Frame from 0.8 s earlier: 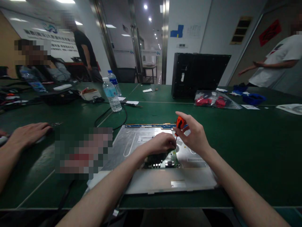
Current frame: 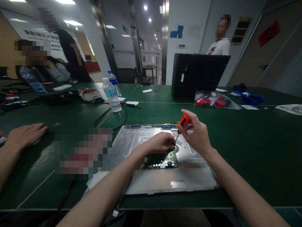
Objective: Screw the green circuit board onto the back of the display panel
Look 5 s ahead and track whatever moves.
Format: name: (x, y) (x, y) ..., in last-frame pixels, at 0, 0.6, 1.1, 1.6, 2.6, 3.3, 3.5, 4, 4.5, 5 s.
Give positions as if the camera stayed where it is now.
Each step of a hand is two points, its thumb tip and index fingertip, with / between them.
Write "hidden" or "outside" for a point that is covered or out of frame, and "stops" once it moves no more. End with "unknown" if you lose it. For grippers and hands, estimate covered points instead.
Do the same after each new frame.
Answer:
orange and black screwdriver: (183, 125) (185, 124) (184, 124) (186, 124) (189, 130) (189, 130) (189, 130) (187, 132) stops
left hand: (172, 148)/(174, 149) (153, 134)/(151, 136) (151, 138)/(151, 139) (171, 162)/(171, 164) (175, 170)/(178, 170) (173, 170)/(177, 166) (170, 171)/(176, 167) (172, 179)/(176, 173) (172, 178)/(177, 170) (171, 177)/(177, 170)
right hand: (179, 126)/(180, 112) (181, 124)/(183, 110) (180, 124)/(183, 111) (182, 124)/(185, 110) (184, 132)/(187, 116) (184, 131)/(188, 115) (184, 131)/(188, 116) (181, 132)/(183, 120) (180, 133)/(181, 121) (180, 133)/(181, 122)

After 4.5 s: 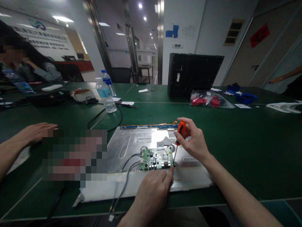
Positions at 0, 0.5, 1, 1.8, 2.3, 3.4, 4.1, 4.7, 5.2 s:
orange and black screwdriver: (180, 134) (181, 134) (180, 134) (179, 140) stops
right hand: (175, 133)/(177, 121) (176, 134)/(177, 122) (175, 135)/(176, 122) (171, 142)/(175, 129) (170, 148)/(174, 131) (176, 147)/(172, 132) (172, 148)/(174, 130) (176, 144)/(173, 129) (175, 145)/(174, 130)

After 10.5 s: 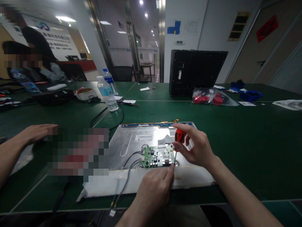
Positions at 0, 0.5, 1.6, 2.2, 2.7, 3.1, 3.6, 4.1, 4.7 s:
left hand: (167, 177)/(174, 168) (167, 177)/(175, 168) (168, 176)/(175, 169) (169, 176)/(174, 170) (168, 176)/(174, 170) (169, 176)/(175, 170) (168, 177)/(175, 170) (169, 176)/(175, 170) (172, 165)/(174, 161)
right hand: (174, 143)/(172, 129) (173, 144)/(173, 130) (177, 138)/(177, 127) (176, 140)/(176, 128) (178, 138)/(177, 126) (171, 144)/(171, 127) (176, 141)/(175, 129) (175, 139)/(180, 129) (181, 138)/(177, 130)

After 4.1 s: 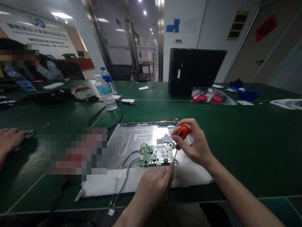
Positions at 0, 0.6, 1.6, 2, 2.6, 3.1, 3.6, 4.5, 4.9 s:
orange and black screwdriver: (181, 136) (179, 137) (178, 136) (178, 136) (179, 135) (174, 136) (174, 135) (183, 132) (183, 132)
left hand: (167, 175)/(173, 169) (171, 164)/(172, 161) (171, 164)/(172, 163) (172, 164)/(173, 164) (171, 163)/(174, 162) (171, 162)/(173, 162) (172, 162)/(172, 162) stops
right hand: (174, 138)/(178, 129) (180, 138)/(176, 130) (177, 136)/(174, 126) (178, 136)/(174, 127) (173, 138)/(177, 126) (171, 140)/(170, 125) (171, 140)/(168, 122) (180, 136)/(179, 115) (180, 136)/(178, 117)

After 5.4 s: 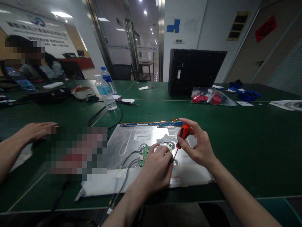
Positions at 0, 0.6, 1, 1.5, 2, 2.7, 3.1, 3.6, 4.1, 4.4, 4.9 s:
orange and black screwdriver: (182, 135) (180, 137) (180, 136) (178, 136) (179, 137) (196, 132) (215, 144) (199, 166) (215, 159) (213, 148) (229, 146)
silver display panel with green circuit board: (151, 154) (151, 154) (151, 154) (151, 154) (151, 154) (151, 154) (151, 154) (155, 155) (174, 160) (195, 155) (209, 152)
left hand: (170, 163)/(173, 164) (170, 162)/(173, 165) (170, 162)/(172, 165) (171, 163)/(171, 164) (170, 163)/(171, 164) (170, 163)/(172, 164) (150, 154)/(151, 147) (119, 179)/(122, 163) (137, 185)/(146, 168) (161, 184)/(167, 167) (188, 182)/(186, 164)
right hand: (178, 139)/(178, 121) (178, 141)/(175, 122) (177, 141)/(175, 122) (175, 143)/(173, 124) (172, 144)/(174, 127) (190, 136)/(195, 119) (213, 146)/(208, 141) (193, 162)/(190, 156) (210, 156)/(214, 164) (206, 144)/(209, 147) (226, 144)/(221, 144)

